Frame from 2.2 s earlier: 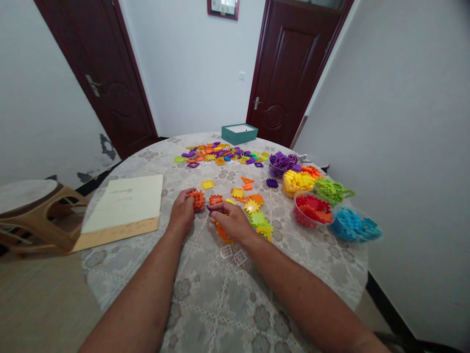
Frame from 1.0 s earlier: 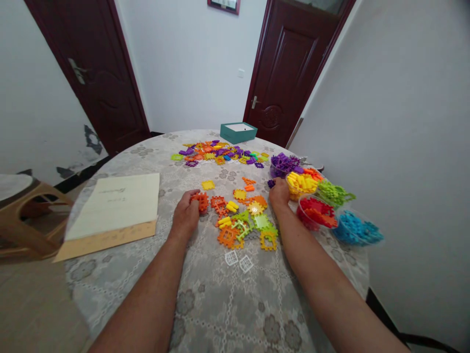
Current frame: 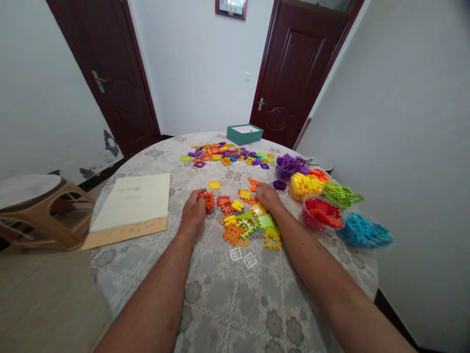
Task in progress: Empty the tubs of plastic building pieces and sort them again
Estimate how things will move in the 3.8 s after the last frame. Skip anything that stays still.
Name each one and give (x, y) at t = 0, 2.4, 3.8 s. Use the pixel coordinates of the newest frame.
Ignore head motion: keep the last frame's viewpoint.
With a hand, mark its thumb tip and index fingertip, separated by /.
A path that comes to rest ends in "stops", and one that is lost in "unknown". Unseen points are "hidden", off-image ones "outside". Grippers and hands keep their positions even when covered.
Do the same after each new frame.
left hand: (206, 199)/(207, 190) (207, 201)/(208, 190) (202, 204)/(197, 200)
right hand: (258, 190)/(256, 186) (260, 219)/(261, 202) (279, 205)/(273, 206)

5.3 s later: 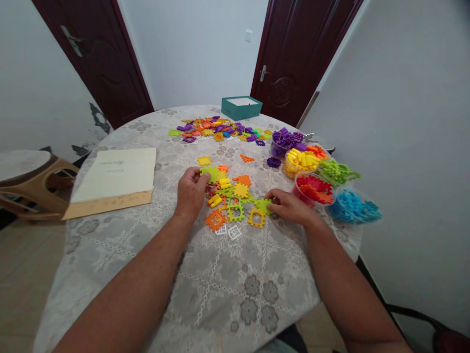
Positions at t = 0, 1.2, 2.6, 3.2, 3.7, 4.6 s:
stack of lime green square pieces: (211, 175) (217, 177) (209, 177) (208, 176) (211, 178) (227, 192)
yellow gear piece: (240, 190) (240, 190) (258, 184) hidden hidden (261, 184)
left hand: (209, 175)/(207, 173) (218, 182)/(218, 179) (207, 177)/(206, 168) (209, 178)/(206, 169) (211, 179)/(208, 170) (225, 190)/(228, 184)
right hand: (270, 208)/(265, 204) (251, 184)/(245, 180) (261, 192)/(255, 176) (248, 203)/(243, 191) (257, 200)/(254, 187) (238, 203)/(230, 193)

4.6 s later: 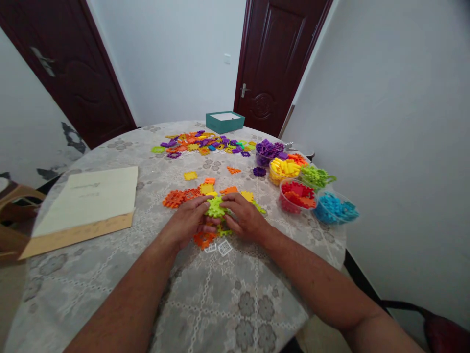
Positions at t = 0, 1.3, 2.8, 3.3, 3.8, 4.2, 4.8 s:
stack of lime green square pieces: (215, 207) (195, 193) (215, 204) (218, 210) (217, 208) (221, 206) (223, 207)
left hand: (213, 205)/(216, 198) (195, 196)/(193, 190) (215, 206)/(214, 198) (226, 211)/(221, 204) (222, 205)/(219, 200) (223, 205)/(220, 199) (219, 202)/(222, 202)
right hand: (227, 217)/(218, 208) (243, 205)/(238, 203) (232, 203)/(229, 202) (222, 207)/(222, 201) (216, 223)/(214, 199) (219, 219)/(218, 194) (222, 223)/(224, 194)

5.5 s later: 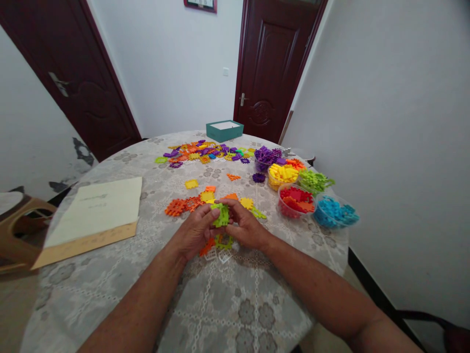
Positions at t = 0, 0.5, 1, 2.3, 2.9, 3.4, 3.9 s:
stack of lime green square pieces: (220, 215) (220, 214) (226, 215) (312, 176) stops
yellow square with round hole: (252, 235) (252, 235) (252, 235) (252, 235) (252, 235) (247, 236) (243, 227)
left hand: (221, 211)/(225, 208) (219, 209)/(225, 210) (220, 212)/(227, 214) (204, 204)/(206, 203) (167, 192)/(159, 192) (178, 221)/(171, 199) (187, 238)/(187, 209)
right hand: (221, 230)/(217, 204) (220, 229)/(219, 204) (227, 231)/(225, 201) (322, 172)/(319, 167) (250, 266)/(243, 260) (251, 250)/(245, 243) (248, 240)/(245, 228)

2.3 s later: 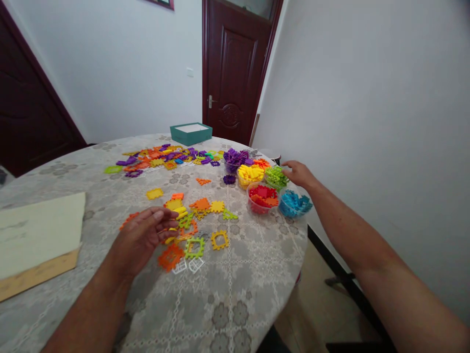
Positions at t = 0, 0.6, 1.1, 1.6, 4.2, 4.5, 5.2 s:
stack of orange square pieces: (130, 221) (130, 221) (130, 221) (137, 226) hidden (144, 238) (166, 250)
yellow square with round hole: (220, 239) (220, 239) (220, 240) (217, 231) (211, 218) (211, 218) hidden
orange lattice square piece: (171, 257) (171, 257) (171, 257) (171, 257) (171, 257) (171, 257) (189, 227)
left hand: (166, 216)/(170, 214) (118, 209)/(108, 210) (137, 240)/(128, 216) (151, 258)/(150, 225) unknown
right hand: (284, 171)/(281, 167) (222, 272)/(215, 267) (223, 255)/(218, 249) (220, 246)/(218, 234) (260, 142)/(256, 142) (222, 221)/(214, 210) (193, 236)/(186, 233)

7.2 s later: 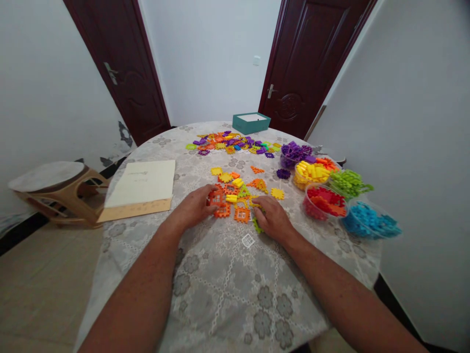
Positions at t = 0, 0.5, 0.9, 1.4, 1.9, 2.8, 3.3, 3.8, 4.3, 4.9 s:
stack of orange square pieces: (217, 199) (193, 183) (189, 180) (195, 183) (217, 189) (194, 185) (197, 185) (210, 189) (225, 196) (209, 187)
left hand: (219, 206)/(219, 193) (200, 187)/(197, 177) (196, 184)/(194, 178) (198, 187)/(200, 182) (218, 193)/(219, 184) (197, 186)/(193, 177) (200, 185)/(198, 179) (212, 190)/(212, 181) (225, 199)/(227, 189) (208, 190)/(209, 181)
right hand: (256, 209)/(250, 203) (247, 213)/(239, 207) (220, 195)/(215, 188) (224, 193)/(228, 198) (227, 185)/(228, 195) (218, 181)/(222, 176) (227, 182)/(229, 174) (261, 190)/(258, 179) (239, 207)/(237, 188) (234, 183)/(229, 182)

